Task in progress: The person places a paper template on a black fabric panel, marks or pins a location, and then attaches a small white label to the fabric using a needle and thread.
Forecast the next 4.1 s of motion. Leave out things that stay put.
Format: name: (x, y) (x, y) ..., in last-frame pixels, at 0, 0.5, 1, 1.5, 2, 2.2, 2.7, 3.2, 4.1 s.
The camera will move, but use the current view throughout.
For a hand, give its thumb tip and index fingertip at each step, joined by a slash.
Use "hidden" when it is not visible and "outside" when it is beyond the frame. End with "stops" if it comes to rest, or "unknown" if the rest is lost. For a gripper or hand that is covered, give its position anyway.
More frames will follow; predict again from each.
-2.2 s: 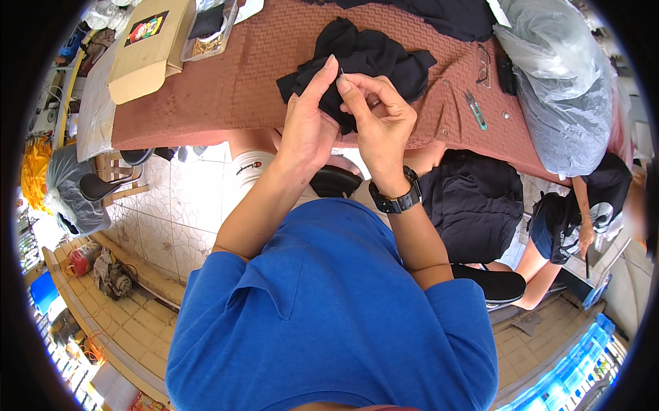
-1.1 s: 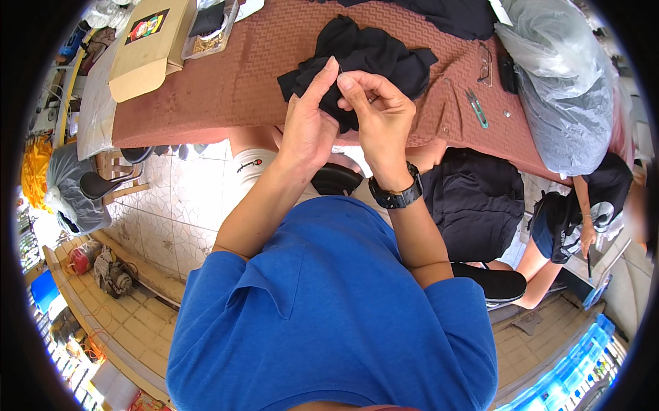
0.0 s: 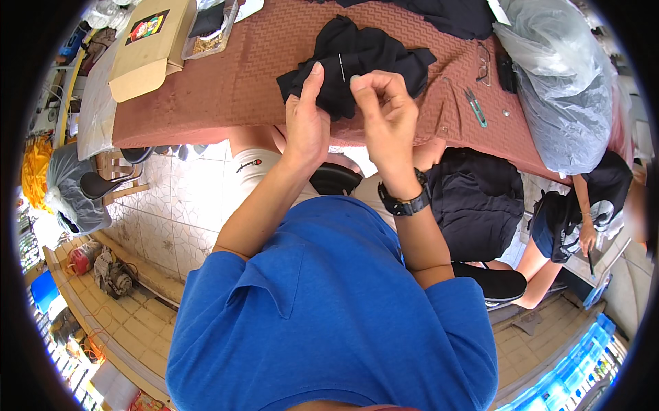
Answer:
black fabric panel: (357, 60) (345, 66) (343, 66) (355, 61) (349, 66) (349, 72) stops
sewing needle with thread: (342, 68) (358, 69) (362, 74) (349, 72) (346, 62) (347, 68) hidden hidden hidden
left hand: (317, 65)/(338, 68) (354, 85)/(355, 75) (355, 86)/(356, 82) (339, 66)/(347, 65) (340, 69)/(346, 69) (343, 72)/(348, 71) (342, 104)/(341, 105) (332, 97)/(329, 96) (311, 93)/(304, 89)
right hand: (352, 84)/(355, 85) (365, 58)/(378, 46) (366, 58)/(385, 48) (348, 94)/(363, 86) (346, 86)/(354, 65) (353, 69)/(349, 64) outside outside (465, 99)/(475, 94)

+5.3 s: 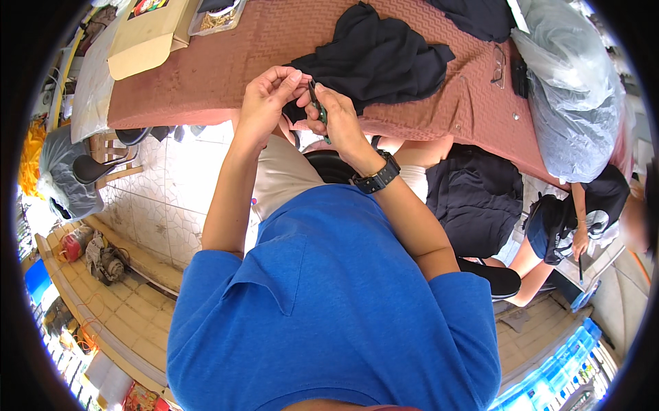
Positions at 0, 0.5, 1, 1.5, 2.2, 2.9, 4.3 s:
black fabric panel: (375, 64) (375, 61) (381, 59) (388, 58) stops
sewing needle with thread: hidden hidden hidden hidden (263, 68) hidden (368, 66)
green thread snips: (319, 107) (324, 102) (330, 92) (472, 85) (473, 99) stops
left hand: (296, 73)/(303, 76) (306, 72)/(311, 75) (316, 61)/(320, 63) (308, 34)/(310, 37) (262, 71)/(268, 79) (323, 78)/(332, 54) (349, 76)/(350, 71)
right hand: (321, 83)/(304, 105) (321, 76)/(308, 93) (329, 62)/(318, 81) (465, 83)/(471, 84) (406, 64)/(398, 65) (392, 74)/(395, 70) (372, 73)/(368, 71)

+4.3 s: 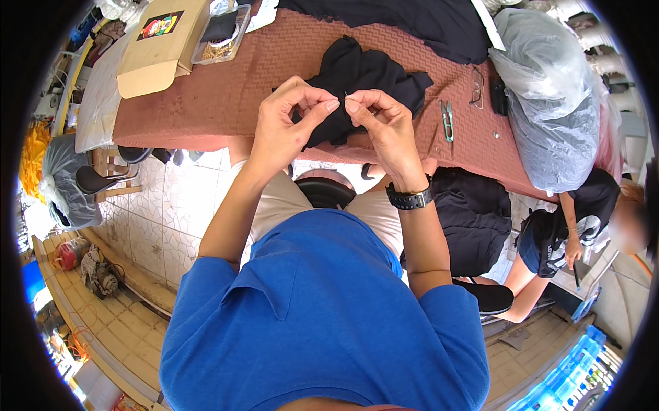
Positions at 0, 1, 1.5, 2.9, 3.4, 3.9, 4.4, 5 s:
black fabric panel: (358, 82) (358, 82) (358, 82) (358, 82) (358, 82) (358, 82) (347, 85) (350, 60)
sewing needle with thread: (346, 97) (343, 118) hidden hidden hidden hidden hidden hidden
left hand: (330, 107)/(331, 102) (341, 106)/(339, 107) (356, 111)/(355, 102) (348, 197)/(352, 185) (325, 188)/(328, 177) (298, 132)/(299, 121) (275, 89)/(284, 91) (254, 16)/(301, 21)
right hand: (349, 103)/(346, 101) (349, 123)/(350, 120) (354, 111)/(356, 107) (478, 124)/(479, 117) (471, 111)/(469, 108) (459, 100)/(468, 95) (364, 107)/(363, 106) (433, 74)/(432, 66)

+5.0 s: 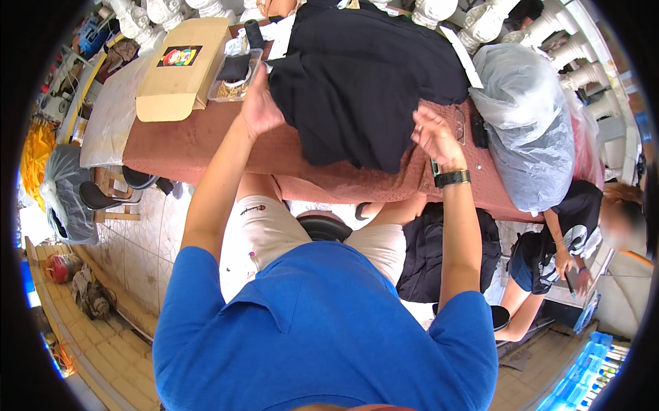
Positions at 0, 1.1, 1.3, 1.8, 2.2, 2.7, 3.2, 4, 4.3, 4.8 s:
black fabric panel: (350, 108) (367, 46) (365, 43) (339, 119) (334, 134) stops
small white paper template: hidden hidden hidden (375, 131) (371, 142) (370, 143) (371, 143) (387, 128) (327, 101) (251, 78)
left hand: (270, 64)/(308, 71) outside outside (225, 128)/(234, 126) (250, 139)/(254, 126) (366, 150)/(368, 130) (368, 152)/(369, 130) (366, 155)/(365, 142) (325, 146)/(322, 140) (298, 146)/(293, 142)
right hand: (419, 117)/(418, 110) (506, 37)/(504, 30) (510, 25)/(510, 20) (444, 170)/(442, 162) (429, 174)/(429, 170) (373, 137)/(373, 135) (374, 142)/(377, 138) (391, 127)/(390, 128) (330, 101)/(332, 99) (252, 78)/(255, 78)

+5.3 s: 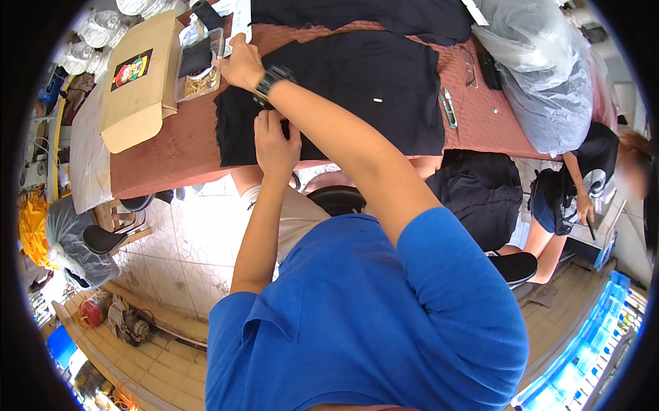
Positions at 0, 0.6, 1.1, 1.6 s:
left hand: (296, 121)/(284, 116) (370, 101)/(370, 97) (371, 99)/(368, 96) (365, 116)/(359, 88)
right hand: (214, 63)/(234, 43) (392, 115)/(385, 101) (387, 118)/(385, 102) (404, 132)/(404, 122)

